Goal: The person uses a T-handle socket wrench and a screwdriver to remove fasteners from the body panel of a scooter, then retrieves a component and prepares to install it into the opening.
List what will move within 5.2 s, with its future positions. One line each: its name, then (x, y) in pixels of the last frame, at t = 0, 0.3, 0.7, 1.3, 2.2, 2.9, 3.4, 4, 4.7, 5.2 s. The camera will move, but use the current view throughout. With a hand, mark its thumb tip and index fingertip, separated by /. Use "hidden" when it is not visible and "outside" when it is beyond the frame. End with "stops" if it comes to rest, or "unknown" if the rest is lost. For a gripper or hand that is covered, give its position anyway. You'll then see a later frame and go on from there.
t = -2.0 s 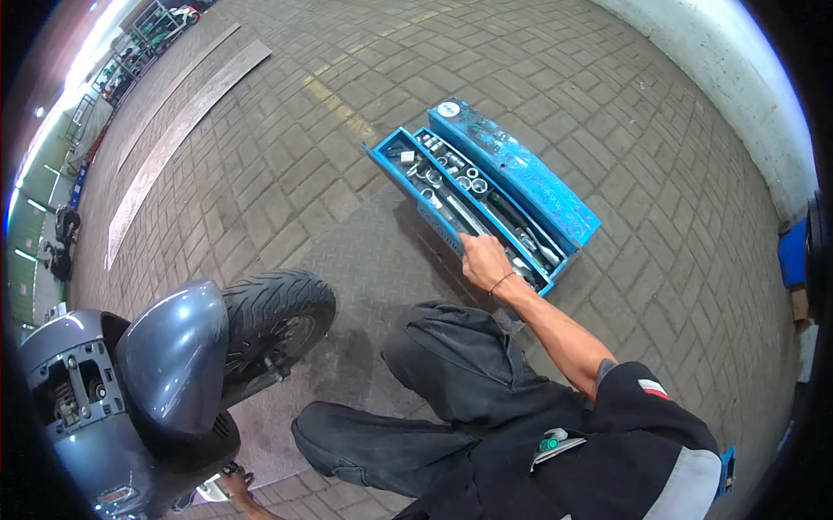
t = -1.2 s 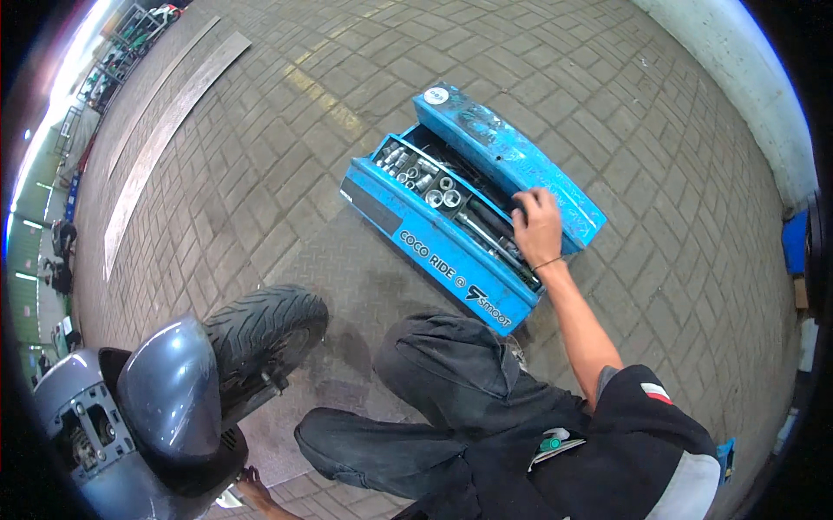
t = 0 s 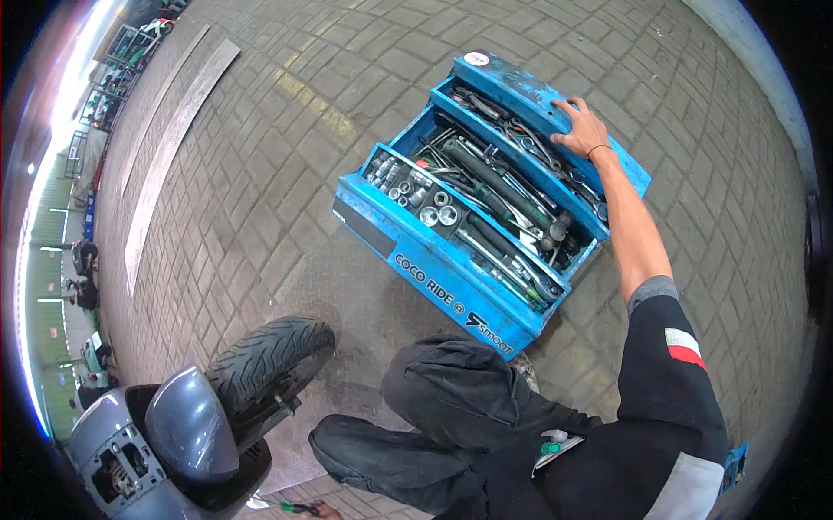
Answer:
long green-handled screwdriver: (289, 507) (354, 499) (379, 379) (489, 172) hidden hidden hidden hidden hidden hidden
metal T-handle socket wrench: hidden hidden hidden hidden (520, 183) (593, 169) (401, 212) (154, 488) hidden hidden
left hand: (300, 493)/(298, 494) (394, 488)/(381, 484) (407, 433)/(393, 418) (395, 328)/(384, 297) (427, 276)/(404, 269) (430, 281)/(415, 270) (303, 397)/(292, 381) (165, 480)/(139, 476) (137, 433)/(112, 432) (180, 427)/(163, 425)
right hand: (557, 138)/(554, 101) (559, 132)/(562, 101) (470, 298)/(453, 267) (509, 188)/(501, 181) (533, 214)/(541, 215) (566, 168)/(570, 175) (405, 234)/(415, 238) (134, 507)/(146, 485) unknown

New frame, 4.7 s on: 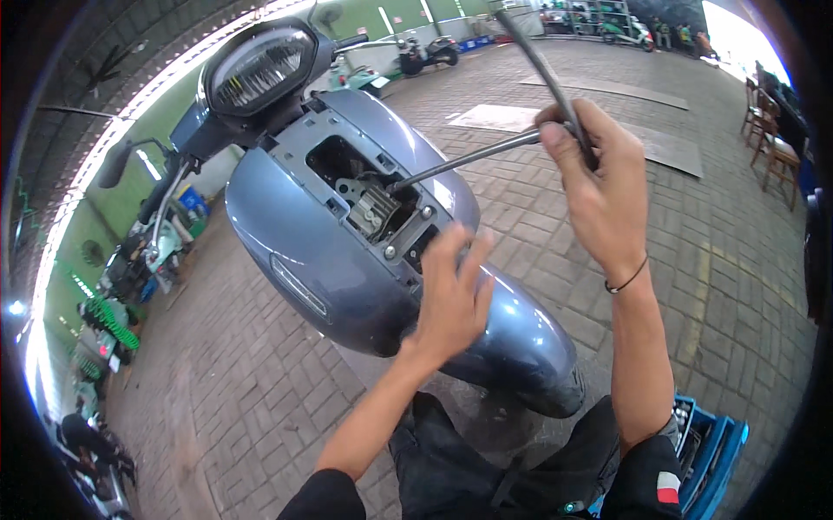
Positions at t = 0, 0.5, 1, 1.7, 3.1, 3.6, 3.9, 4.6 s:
metal T-handle socket wrench: (501, 147) (470, 120) (454, 135) (427, 165) (447, 147) (450, 145) (448, 132) (454, 140)
left hand: (491, 274)/(483, 232) (487, 313)/(481, 289) (441, 234)/(442, 224) outside/(436, 16) (439, 171)/(442, 156) (443, 167)/(449, 161) (443, 163)/(430, 151) (430, 173)/(437, 160)
right hand: (539, 126)/(547, 131) (488, 108)/(503, 110) (495, 105)/(500, 91) (493, 93)/(533, 75) (533, 86)/(487, 67) (458, 64)/(455, 21) (491, 117)/(509, 91) (506, 107)/(489, 90)

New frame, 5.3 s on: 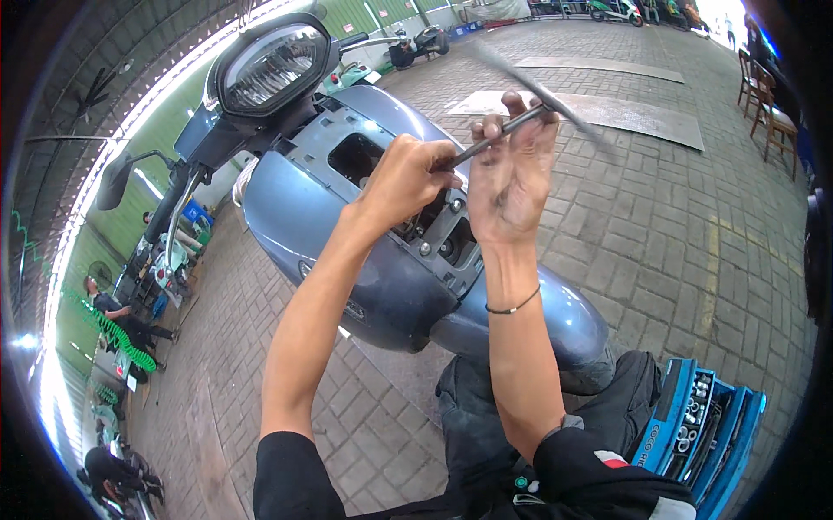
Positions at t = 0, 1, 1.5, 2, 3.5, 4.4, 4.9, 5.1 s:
metal T-handle socket wrench: (484, 143) (471, 136) (479, 186) (503, 151) (717, 251) (727, 427) hidden hidden
small silver bolt: hidden hidden hidden hidden hidden hidden (377, 188) (334, 198)
finned silver metal component: hidden hidden hidden hidden hidden (401, 196) (416, 205) (416, 205)
left hand: (451, 178)/(449, 166) (452, 171)/(446, 153) (419, 213)/(412, 188) (453, 180)/(441, 179) (397, 176)/(382, 169) (380, 182)/(380, 171) (376, 184)/(376, 184) (327, 199)/(335, 190)
right hand: (535, 121)/(531, 98) (548, 106)/(526, 91) (545, 128)/(522, 115) (561, 135)/(540, 117) (713, 269)/(710, 259) (716, 442)/(727, 432) (722, 394)/(726, 385) (651, 266)/(649, 254)

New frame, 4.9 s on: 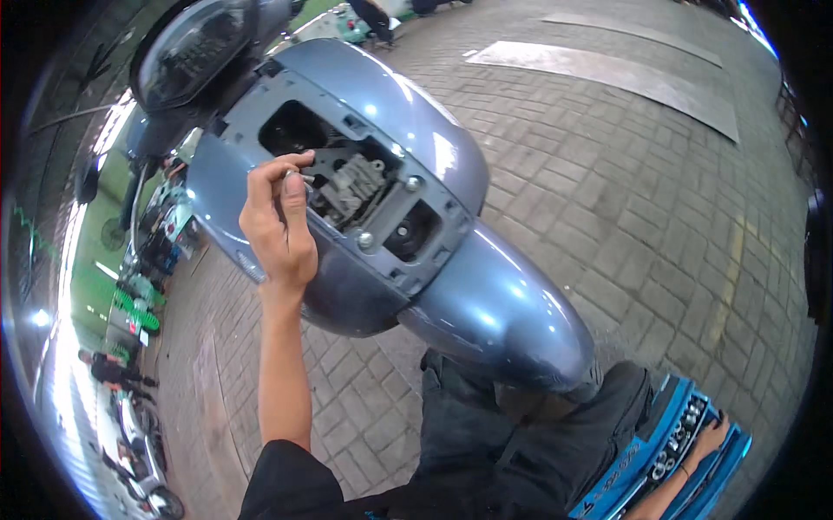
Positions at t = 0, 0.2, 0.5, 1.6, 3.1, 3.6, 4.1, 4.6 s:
small silver bolt: (301, 175) (250, 193) (239, 196) (241, 197) (632, 462) hidden hidden hidden
finned silver metal component: (351, 188) (351, 188) (336, 200) (335, 211) hidden hidden hidden hidden
left hand: (295, 173)/(302, 169) (240, 197)/(253, 183) (228, 200)/(242, 184) (226, 202)/(240, 183) (638, 451)/(621, 460) (612, 425)/(614, 421) (579, 344)/(581, 336) (578, 325)/(580, 318)
right hand: (715, 420)/(721, 411) (663, 279)/(662, 264) (370, 211)/(370, 170) (331, 199)/(309, 161) (623, 467)/(641, 457) (637, 505)/(638, 506) outside (673, 463)/(675, 459)

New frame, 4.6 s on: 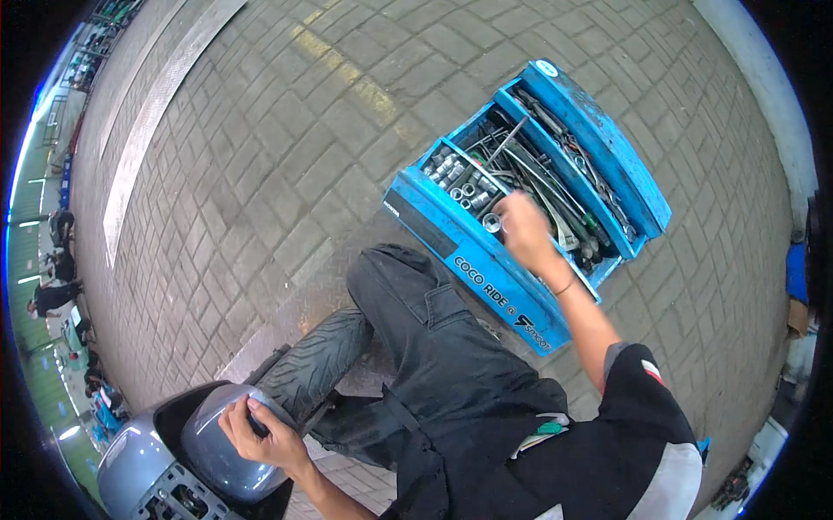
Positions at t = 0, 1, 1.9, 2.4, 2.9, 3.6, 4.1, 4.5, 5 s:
long green-handled screwdriver: hidden hidden (519, 190) (560, 205) (429, 251) (507, 152) (323, 167) (183, 238) (134, 354)
left hand: (249, 404)/(244, 399) (361, 368)/(365, 375) outside/(228, 509) (208, 472)/(200, 460) (211, 471)/(205, 460) (233, 453)/(228, 451) (219, 446)/(212, 444) (211, 446)/(211, 450) (211, 447)/(211, 449)
right hand: (507, 212)/(504, 208) (494, 249)/(488, 231) (525, 223)/(533, 217) (549, 235)/(553, 219) (451, 246)/(422, 222) (528, 157)/(528, 134) (320, 161)/(331, 161) (218, 223)/(227, 222) (155, 356)/(142, 334)

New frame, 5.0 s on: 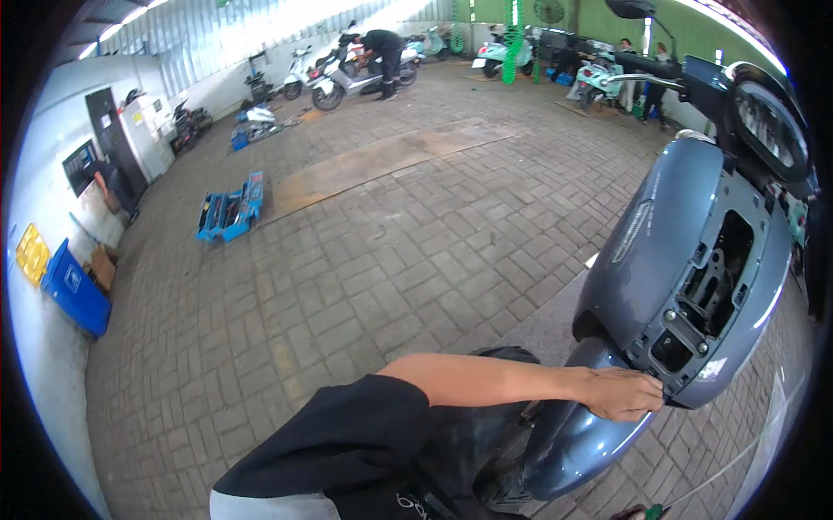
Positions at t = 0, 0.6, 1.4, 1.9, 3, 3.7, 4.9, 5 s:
long green-handled screwdriver: (683, 497) (590, 469) (626, 409) (637, 396) (653, 362) (673, 390) stops
left hand: (642, 418)/(644, 412) (655, 388)/(652, 409) (642, 406)/(636, 417) (631, 408)/(634, 403) (671, 343)/(661, 358) (687, 331)/(679, 354) (702, 314)/(695, 340) (702, 312)/(692, 339)
right hand: (650, 514)/(671, 508) outside/(557, 515) (584, 477)/(617, 458) (601, 461)/(629, 448) (618, 431)/(647, 404) (672, 436)/(667, 403) (685, 390)/(673, 386) (682, 389)/(669, 386)

